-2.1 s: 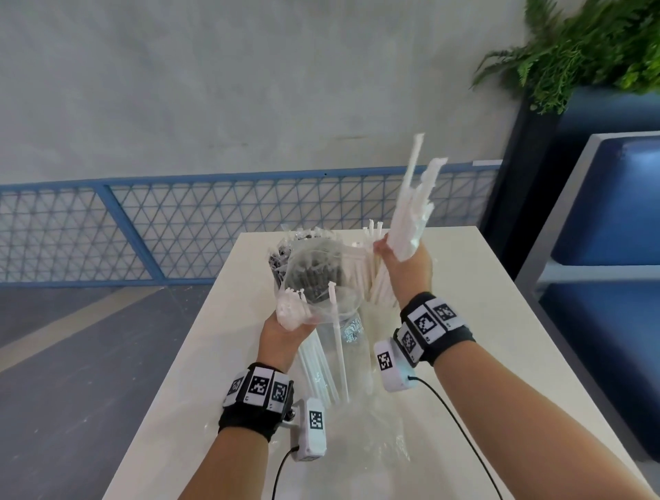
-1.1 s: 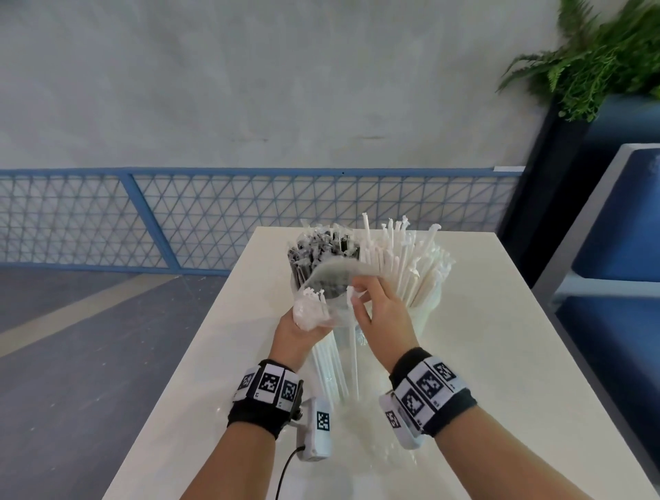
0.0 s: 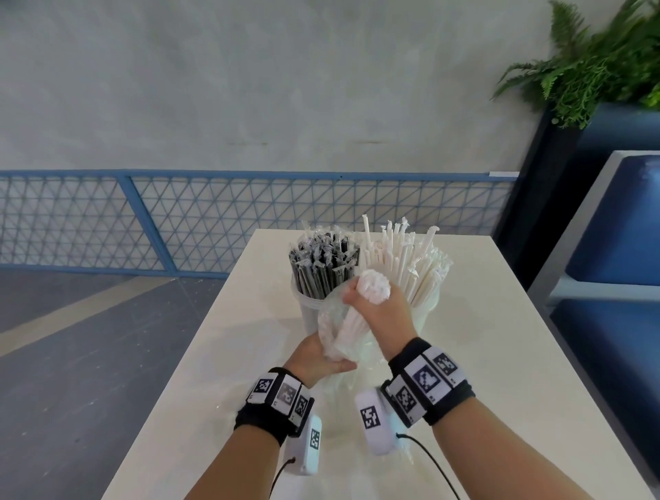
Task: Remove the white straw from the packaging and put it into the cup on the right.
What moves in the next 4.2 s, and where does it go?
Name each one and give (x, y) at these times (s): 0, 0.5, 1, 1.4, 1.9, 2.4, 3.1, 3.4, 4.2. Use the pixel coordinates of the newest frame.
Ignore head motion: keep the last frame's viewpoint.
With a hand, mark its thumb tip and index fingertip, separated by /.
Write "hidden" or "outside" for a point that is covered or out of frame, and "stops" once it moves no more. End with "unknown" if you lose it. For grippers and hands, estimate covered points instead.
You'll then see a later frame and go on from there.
thick bundle of white wrapped straws: (358, 312) (388, 271) (401, 240) (399, 263) (406, 270) stops
clear plastic packaging bag: (345, 366) (355, 361) (344, 353) (342, 352) (328, 347) (336, 363) (317, 414) (317, 414) (334, 424)
left hand: (357, 363)/(350, 336) (356, 350)/(350, 331) (340, 323)/(337, 319) (333, 327)/(339, 327) (296, 324)/(310, 331) (308, 343)/(240, 311) (249, 355)/(249, 367) (258, 376)/(255, 352) (310, 468)/(287, 381)
right hand: (343, 293)/(346, 290) (362, 261)/(367, 258) (382, 233)/(393, 224) (381, 270)/(396, 264) (388, 339)/(409, 315) (383, 352)/(381, 344) (356, 399)/(368, 350) (344, 459)/(355, 402) (374, 490)/(377, 398)

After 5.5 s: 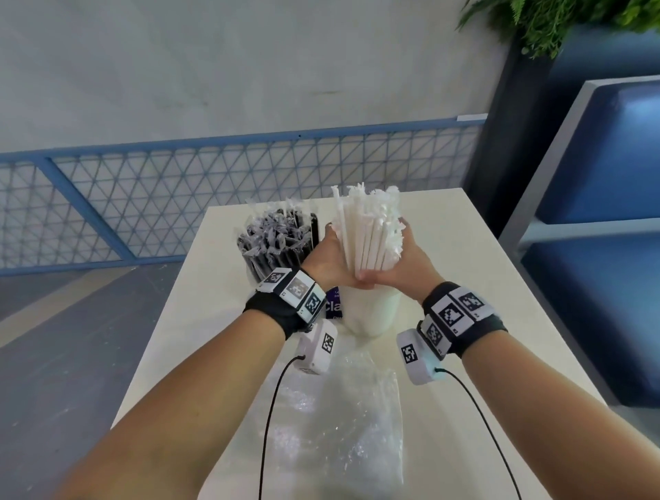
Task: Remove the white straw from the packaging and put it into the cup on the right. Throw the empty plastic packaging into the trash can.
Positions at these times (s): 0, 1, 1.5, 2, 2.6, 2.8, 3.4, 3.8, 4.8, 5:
thick bundle of white wrapped straws: (369, 242) (376, 262) (379, 257) (376, 245) (377, 257) stops
clear plastic packaging bag: (340, 423) (340, 423) (340, 423) (340, 423) (340, 423) (340, 423) (312, 452) (241, 387) (275, 480) (287, 463)
left hand: (371, 286)/(345, 232) (384, 247)/(361, 201) (384, 239)/(340, 196) (382, 246)/(354, 208) (346, 310)/(332, 290) (313, 360)/(306, 337) (287, 388)/(288, 363) (242, 419)/(216, 397) (211, 410)/(234, 412) (247, 430)/(244, 411)
right hand: (350, 274)/(386, 215) (380, 216)/(372, 198) (391, 220)/(411, 181) (373, 234)/(386, 202) (373, 290)/(381, 270) (333, 357)/(326, 333) (311, 397)/(302, 385) (294, 380)/(295, 382) (325, 394)/(316, 398) (336, 362)/(320, 357)

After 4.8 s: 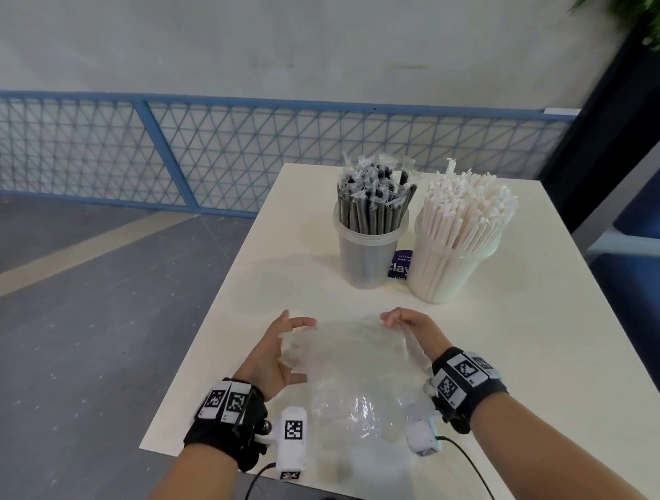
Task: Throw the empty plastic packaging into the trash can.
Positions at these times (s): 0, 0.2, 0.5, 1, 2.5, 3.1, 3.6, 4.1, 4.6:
clear plastic packaging bag: (356, 376) (366, 367) (372, 353) hidden hidden outside hidden hidden hidden
left hand: (299, 318)/(317, 325) (324, 342)/(323, 327) (338, 331)/(340, 314) unknown
right hand: (391, 331)/(387, 330) (407, 305)/(392, 298) (393, 347)/(408, 327) unknown

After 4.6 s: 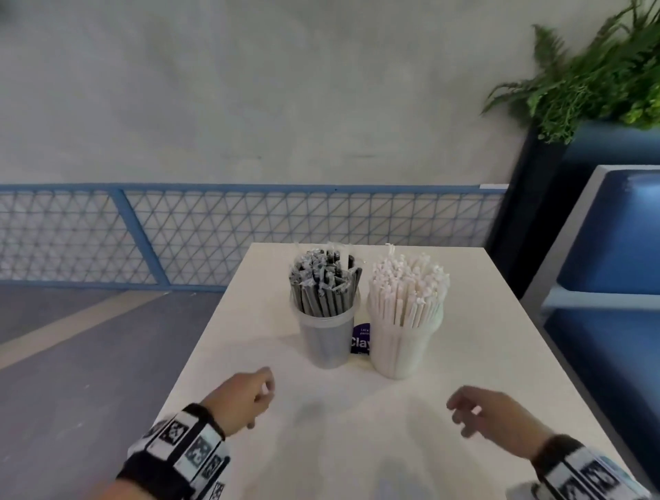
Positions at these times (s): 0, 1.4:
thick bundle of white wrapped straws: (406, 297) (394, 243)
plastic cup of white straws: (400, 346) (388, 285)
plastic cup of black straws: (326, 310) (333, 261)

